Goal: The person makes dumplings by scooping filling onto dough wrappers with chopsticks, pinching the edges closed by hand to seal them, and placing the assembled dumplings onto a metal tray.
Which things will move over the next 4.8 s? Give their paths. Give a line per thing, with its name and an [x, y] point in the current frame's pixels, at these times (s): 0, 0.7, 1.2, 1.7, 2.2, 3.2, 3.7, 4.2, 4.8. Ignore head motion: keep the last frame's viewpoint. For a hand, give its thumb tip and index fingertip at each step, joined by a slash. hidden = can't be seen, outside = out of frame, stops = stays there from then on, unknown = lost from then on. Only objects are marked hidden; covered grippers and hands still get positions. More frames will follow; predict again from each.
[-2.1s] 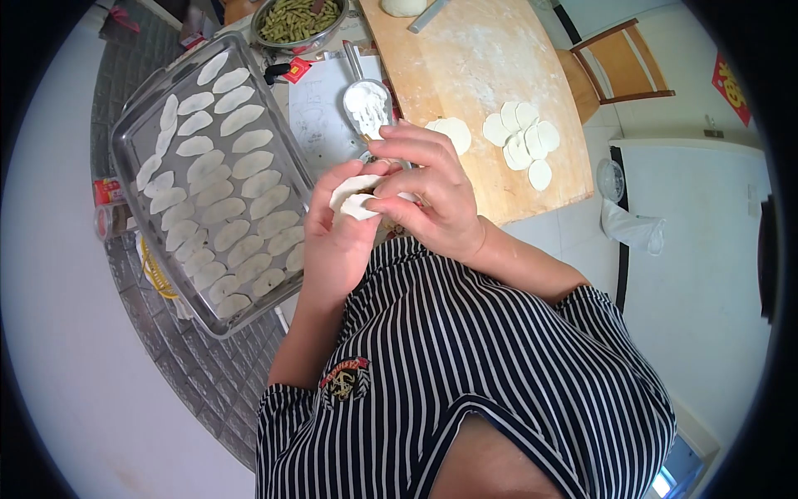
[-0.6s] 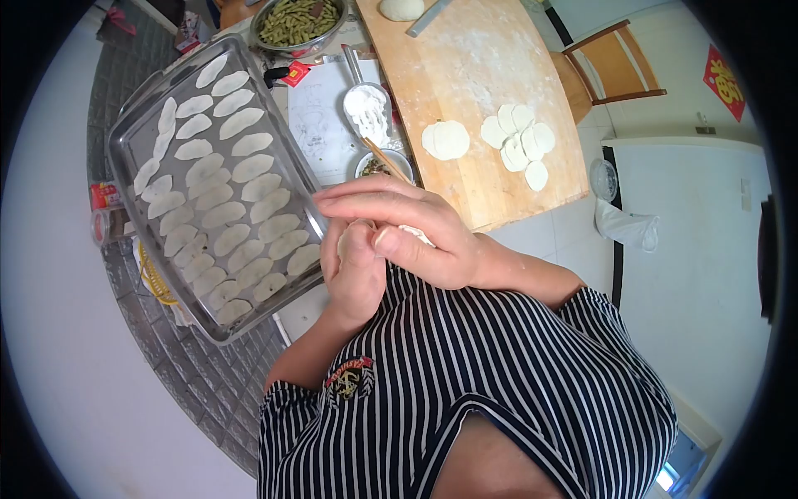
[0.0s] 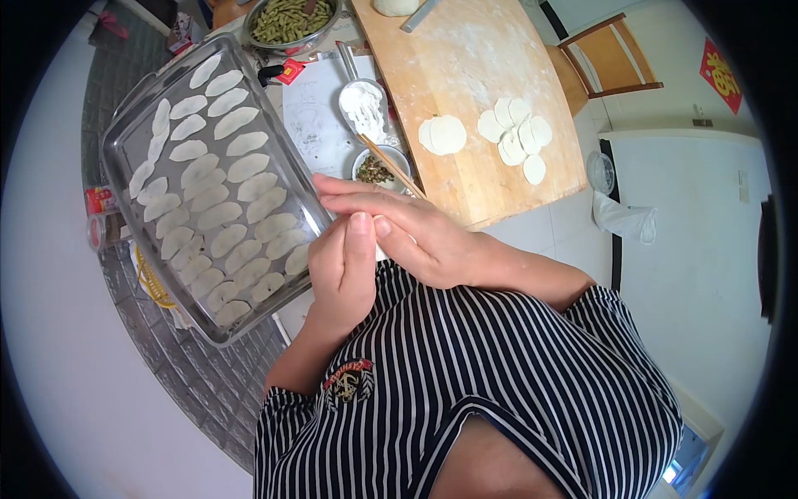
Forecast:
white dumpling: [379, 243] [365, 197] [355, 193] [360, 190] [364, 184] [143, 128] stops
round dough wrapper: [448, 135] [448, 135] [448, 135] [448, 135] [448, 135] [448, 135] [448, 135] [448, 131] [333, 172]
left hand: [356, 219]/[381, 223] [353, 187]/[365, 170] [336, 181]/[357, 166] [335, 181]/[336, 153] [319, 180]/[344, 163] [159, 150]/[159, 148] [313, 173]/[310, 164] [396, 175]/[390, 152] [329, 165]/[335, 151]
right hand: [372, 226]/[329, 194] [363, 192]/[348, 191] [354, 200]/[344, 195] [361, 183]/[345, 189] [354, 192]/[342, 183] [423, 173]/[417, 168] [466, 132]/[475, 134] [466, 145]/[469, 141] [442, 188]/[419, 175]

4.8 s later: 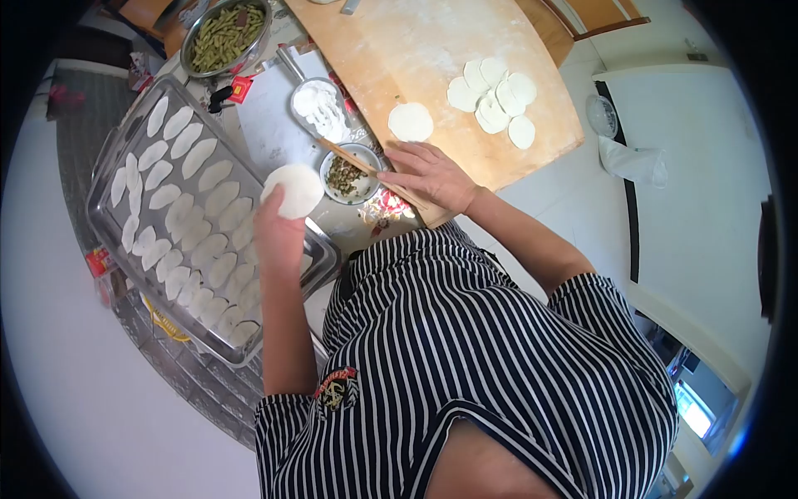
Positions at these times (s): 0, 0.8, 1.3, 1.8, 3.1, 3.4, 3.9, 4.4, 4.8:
round dough wrapper: [293, 191] [337, 223] [345, 215] [345, 212] [336, 200] [323, 202] [320, 199] [311, 196] [313, 196]
pair of wooden chopsticks: [368, 170] [396, 186] [398, 202] [402, 213] [414, 198] [407, 167] [401, 160] [402, 160] [404, 148]
left hand: [283, 188]/[288, 170] [322, 212]/[335, 205] [328, 205]/[342, 196] [323, 203]/[339, 193] [308, 197]/[326, 185] [296, 199]/[314, 184] [289, 196]/[310, 178] [281, 194]/[301, 176] unknown
right hand: [414, 178]/[383, 172] [387, 188]/[382, 181] [389, 206]/[382, 197] [395, 216]/[385, 204] [417, 184]/[407, 188] [409, 150]/[402, 157] [422, 134]/[412, 135] [444, 129]/[431, 133] [448, 127]/[441, 132]

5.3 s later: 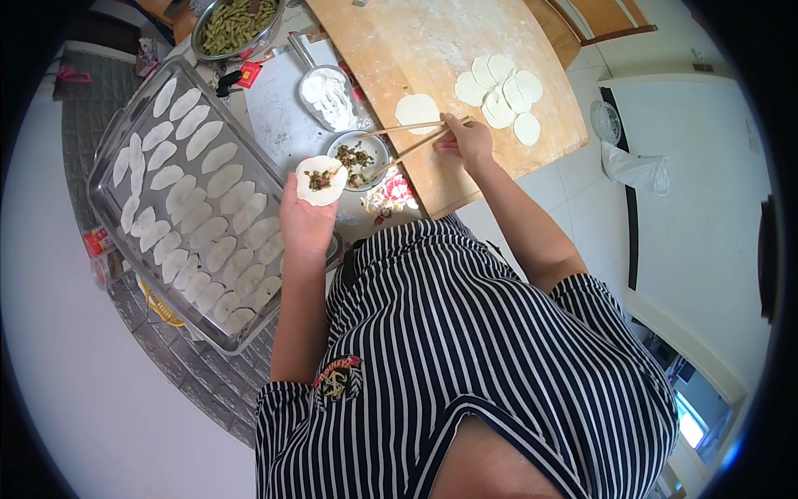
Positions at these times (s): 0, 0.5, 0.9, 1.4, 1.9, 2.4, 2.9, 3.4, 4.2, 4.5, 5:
round dough wrapper: [320, 181] [321, 182] [318, 183] [324, 184] [328, 184] [348, 191] [370, 203] [344, 229] [347, 222] [341, 218] [328, 187]
left hand: [292, 175]/[311, 159] [292, 176]/[311, 161] [292, 177]/[310, 162] [295, 178]/[315, 163] [298, 178]/[319, 163] [314, 170]/[349, 160] [382, 213]/[389, 185] [385, 244]/[376, 183] [317, 193]/[360, 181] [313, 188]/[356, 196] [292, 188]/[326, 154]
right hand: [448, 117]/[447, 130] [450, 115]/[445, 129] [449, 135]/[448, 149] [426, 148]/[432, 150] [397, 178]/[394, 170] [380, 196]/[375, 190] [364, 211]/[360, 191] [377, 267]/[348, 189] [342, 201]/[300, 171] [334, 199]/[304, 170] [328, 192]/[321, 195]

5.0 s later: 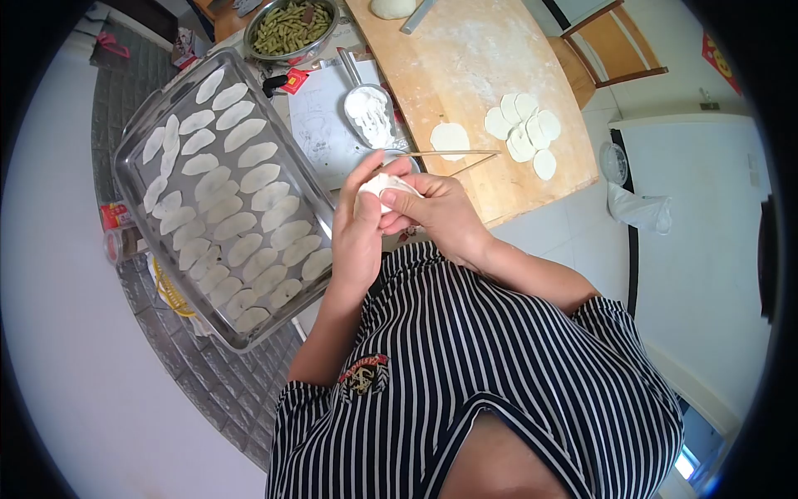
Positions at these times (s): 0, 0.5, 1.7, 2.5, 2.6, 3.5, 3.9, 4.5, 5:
round dough wrapper: [388, 191] [372, 193] [146, 170] [151, 164] stops
round dough wrapper: [449, 141] [449, 141] [449, 141] [449, 141] [449, 141] [453, 125] [328, 125] [367, 227] [378, 224]
pair of wooden chopsticks: [449, 158] [449, 158] [449, 158] [451, 158] [452, 159] [458, 156] [444, 158] [458, 166] [457, 175]
left hand: [361, 184]/[389, 161] [335, 181]/[372, 167] [154, 178]/[160, 170] [401, 127]/[399, 122] [422, 118]/[420, 116] [456, 120]/[451, 114] [322, 118]/[324, 110] [359, 219]/[365, 211] [375, 217]/[381, 209]
right hand: [387, 195]/[376, 199] [385, 191]/[375, 197] [406, 184]/[398, 186] [470, 177]/[460, 163] [469, 177]/[458, 165] [466, 161]/[459, 150] [465, 177]/[454, 167] [443, 145]/[426, 164] [435, 154]/[434, 178]

